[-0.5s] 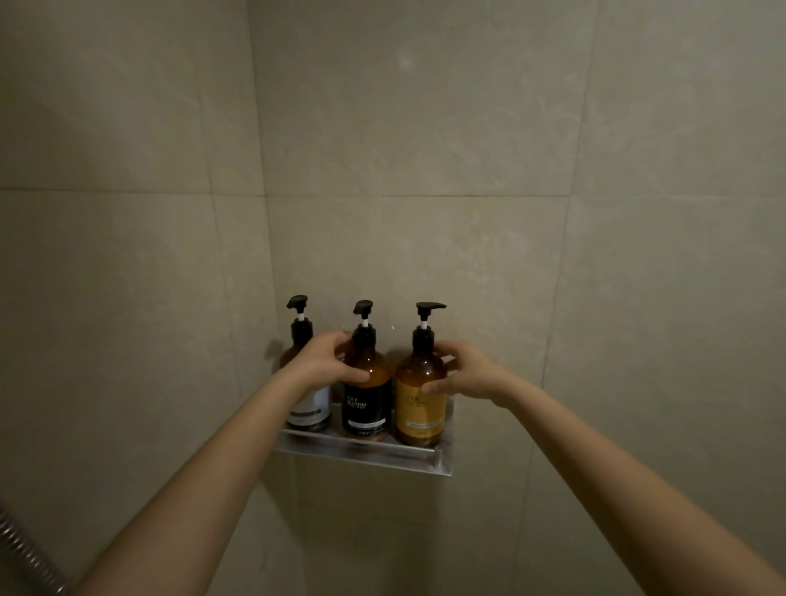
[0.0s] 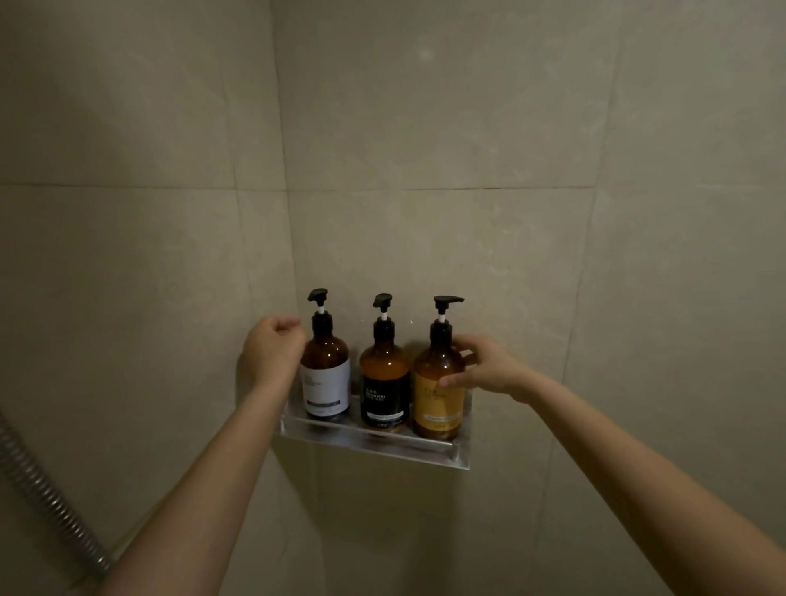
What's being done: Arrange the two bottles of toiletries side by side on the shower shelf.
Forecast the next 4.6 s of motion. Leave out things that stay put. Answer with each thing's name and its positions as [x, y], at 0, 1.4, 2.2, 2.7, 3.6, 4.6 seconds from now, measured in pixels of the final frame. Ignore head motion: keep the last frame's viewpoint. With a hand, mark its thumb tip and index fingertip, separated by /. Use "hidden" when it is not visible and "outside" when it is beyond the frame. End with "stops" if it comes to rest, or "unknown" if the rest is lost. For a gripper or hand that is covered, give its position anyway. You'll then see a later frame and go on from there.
left hand: [298, 329]/[302, 325] [447, 358]/[434, 335] [438, 358]/[422, 337] [438, 360]/[423, 338] [387, 358]/[364, 333] [297, 330]/[301, 324]
right hand: [437, 382]/[434, 342] [435, 304]/[425, 294] [435, 301]/[440, 306] [432, 300]/[445, 306] [363, 290]/[376, 294] [320, 273]/[334, 278]

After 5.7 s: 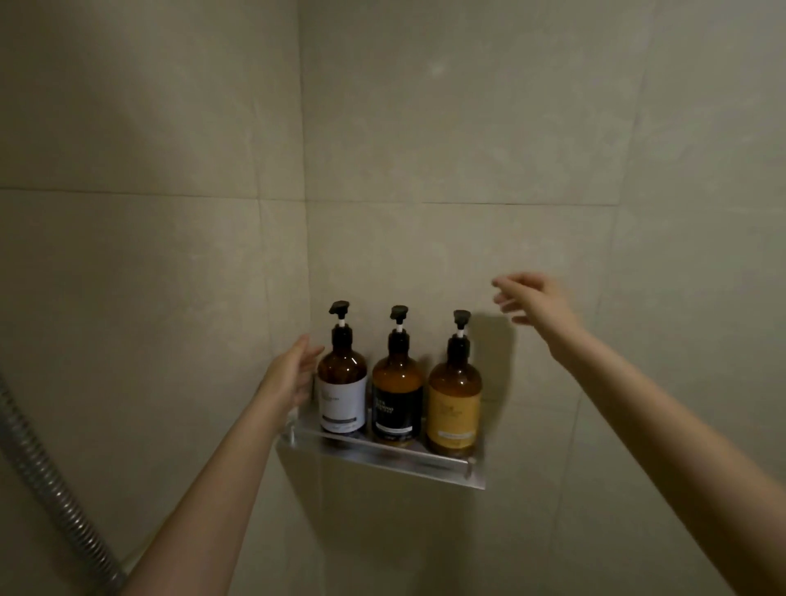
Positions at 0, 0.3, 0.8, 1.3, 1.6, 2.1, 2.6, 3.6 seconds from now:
left hand: [309, 337]/[325, 349] [300, 335]/[326, 353] [300, 334]/[330, 354] [298, 331]/[329, 355] [300, 335]/[330, 355] [343, 387]/[329, 351] stops
right hand: [496, 280]/[492, 284] [473, 425]/[482, 382] [444, 427]/[460, 384] [448, 426]/[462, 386] [447, 428]/[464, 386] [449, 421]/[465, 375] [446, 418]/[464, 372] [449, 427]/[462, 376]

